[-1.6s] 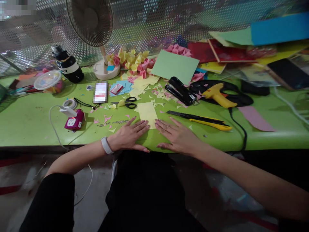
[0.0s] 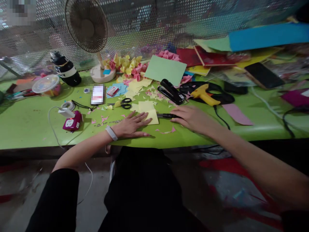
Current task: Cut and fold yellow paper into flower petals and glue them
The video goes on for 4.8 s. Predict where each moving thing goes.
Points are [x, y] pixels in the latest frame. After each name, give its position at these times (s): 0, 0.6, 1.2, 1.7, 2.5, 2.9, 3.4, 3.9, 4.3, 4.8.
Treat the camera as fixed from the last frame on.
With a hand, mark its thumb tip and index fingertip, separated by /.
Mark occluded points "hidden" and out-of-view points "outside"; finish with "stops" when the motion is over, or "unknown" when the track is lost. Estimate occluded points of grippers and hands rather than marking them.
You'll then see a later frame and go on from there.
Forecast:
yellow and black utility knife: [173, 116] [175, 121] [173, 124] [168, 125] [180, 112] [186, 114] [195, 117] stops
yellow paper half-sheet: hidden hidden hidden hidden hidden hidden hidden [144, 116] [129, 87] [132, 85]
left hand: [147, 137]/[152, 120] [150, 136]/[154, 119] [150, 140]/[155, 119] [151, 135]/[153, 111] [148, 129]/[149, 113] [148, 127]/[148, 118] [147, 127]/[147, 118] [146, 123]/[147, 108] [127, 87]/[125, 84] [126, 83]/[125, 80]
right hand: [171, 119]/[167, 116] [174, 123]/[167, 120] [173, 128]/[167, 125] [167, 128]/[162, 126] [174, 112]/[171, 107] [145, 109]/[146, 103] [145, 107]/[148, 107] [149, 101]/[149, 99] [150, 101]/[148, 92] [150, 101]/[148, 92]

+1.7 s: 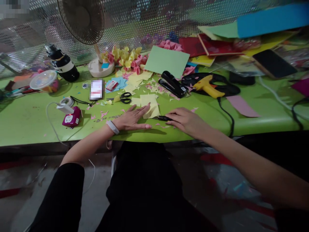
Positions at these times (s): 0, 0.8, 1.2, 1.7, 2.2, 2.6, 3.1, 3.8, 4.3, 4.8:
yellow and black utility knife: [169, 119] [181, 105] [188, 107] [198, 109] stops
yellow paper sheet: [150, 106] [148, 107] [148, 109] [150, 110] [150, 105] [147, 104] [148, 104] [149, 97] [140, 94] [145, 93]
yellow paper half-sheet: hidden hidden hidden hidden [144, 110] [129, 80] [132, 78] [136, 80] stops
left hand: [151, 129]/[153, 105] [148, 124]/[150, 108] [148, 121]/[148, 112] [147, 121]/[148, 112] [146, 118]/[147, 102] [126, 80]/[124, 77] [125, 77]/[124, 73] [133, 62]/[136, 73] [136, 86]/[134, 91] [135, 87]/[144, 94]
right hand: [168, 122]/[163, 120] [176, 106]/[172, 101] [146, 104]/[146, 97] [145, 101]/[148, 101] [150, 95]/[149, 92] [151, 94]/[148, 85] [151, 95]/[148, 85] [154, 87]/[152, 77] [151, 97]/[142, 93] [148, 91]/[151, 94]

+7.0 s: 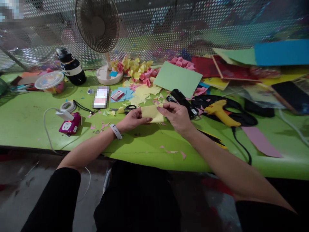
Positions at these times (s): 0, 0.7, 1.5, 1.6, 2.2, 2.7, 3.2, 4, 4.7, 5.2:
yellow paper sheet: [153, 114] [150, 111] [145, 109] [145, 108] [156, 99] [135, 90] [112, 85] [116, 98] [118, 108] [118, 108]
small yellow paper petal: [121, 110] [121, 110] [121, 110] [121, 110] hidden hidden hidden hidden hidden [106, 115]
left hand: [153, 121]/[153, 112] [151, 120]/[151, 114] [152, 121]/[150, 113] [151, 120]/[149, 112] [138, 97]/[136, 93] [136, 97]/[135, 95] [114, 90]/[114, 89] [117, 101]/[116, 103] [114, 102]/[110, 107] [103, 114]/[106, 114]
right hand: [157, 109]/[159, 111] [152, 114]/[157, 117] [150, 120]/[155, 123] [151, 119]/[155, 122] [159, 110]/[162, 113] [159, 111]/[160, 112] [147, 116]/[149, 117] [136, 104]/[139, 104] [143, 107]/[144, 110] [141, 113]/[141, 115]

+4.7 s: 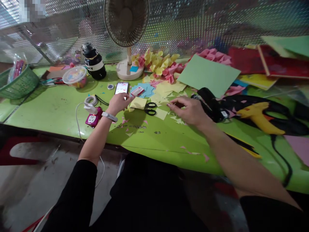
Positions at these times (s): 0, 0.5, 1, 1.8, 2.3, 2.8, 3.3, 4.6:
black-handled scissors: [145, 108] [145, 108] [145, 108] [144, 109] [155, 99] [169, 98] [163, 106] [160, 108]
yellow paper sheet: [139, 103] [139, 103] [140, 103] [135, 94] [137, 95] [147, 96] [148, 93] [145, 94]
small yellow paper petal: hidden [127, 110] [139, 122] stops
left hand: [135, 98]/[130, 102] [123, 109]/[126, 109] [136, 111]/[139, 105] [133, 96]/[131, 96] [134, 96]/[130, 99] [144, 97]/[142, 97] [151, 98]/[148, 94] [150, 99]/[148, 97]
right hand: [167, 105]/[167, 107] [164, 110]/[163, 112] [163, 110]/[162, 112] [151, 113]/[152, 111] [157, 109]/[160, 105] [168, 101]/[171, 105] [162, 109]/[164, 114] [159, 116]/[161, 117]

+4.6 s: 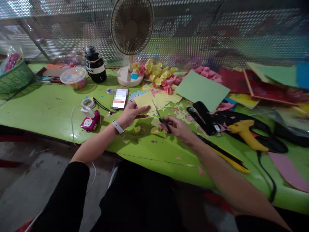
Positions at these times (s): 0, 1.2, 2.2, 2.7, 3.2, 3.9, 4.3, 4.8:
black-handled scissors: [160, 118] [159, 119] [159, 118] [159, 118] [160, 117] [167, 113] [179, 114] [181, 115]
yellow paper sheet: [145, 102] [145, 103] [145, 104] [145, 107] [146, 107] [148, 108] [130, 116] [133, 117]
left hand: [150, 107]/[148, 105] [150, 108]/[148, 105] [150, 108]/[148, 106] [152, 111]/[151, 109] [154, 112]/[152, 110] [152, 114]/[151, 111] [130, 116]/[124, 113] [131, 108]/[128, 108]
right hand: [158, 125]/[160, 126] [158, 126]/[159, 126] [158, 126]/[160, 127] [158, 126]/[160, 127] [158, 126]/[161, 127] [164, 119]/[166, 121] [180, 119]/[186, 119] [183, 119]/[186, 119]

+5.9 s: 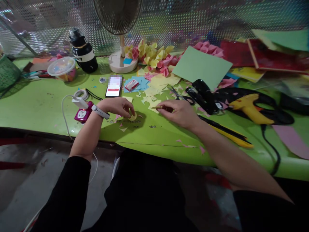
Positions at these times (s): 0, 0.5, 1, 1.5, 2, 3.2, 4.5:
small yellow paper petal: [133, 117] [141, 119] [150, 111] [150, 110] [151, 108] [151, 106] [153, 106]
small yellow paper petal: hidden [152, 116] [152, 119] [154, 115] [154, 116] [155, 109] [156, 108]
left hand: [128, 119]/[135, 117] [136, 119]/[141, 118] [149, 113]/[149, 111] [150, 112]/[154, 108] [151, 112]/[152, 106] [152, 107]/[154, 101] [151, 107]/[148, 107]
right hand: [157, 109]/[154, 111] [154, 117]/[159, 122] [152, 119]/[153, 118] [152, 114]/[153, 112] [153, 112]/[150, 107] [155, 106]/[152, 101] [156, 106]/[154, 102]

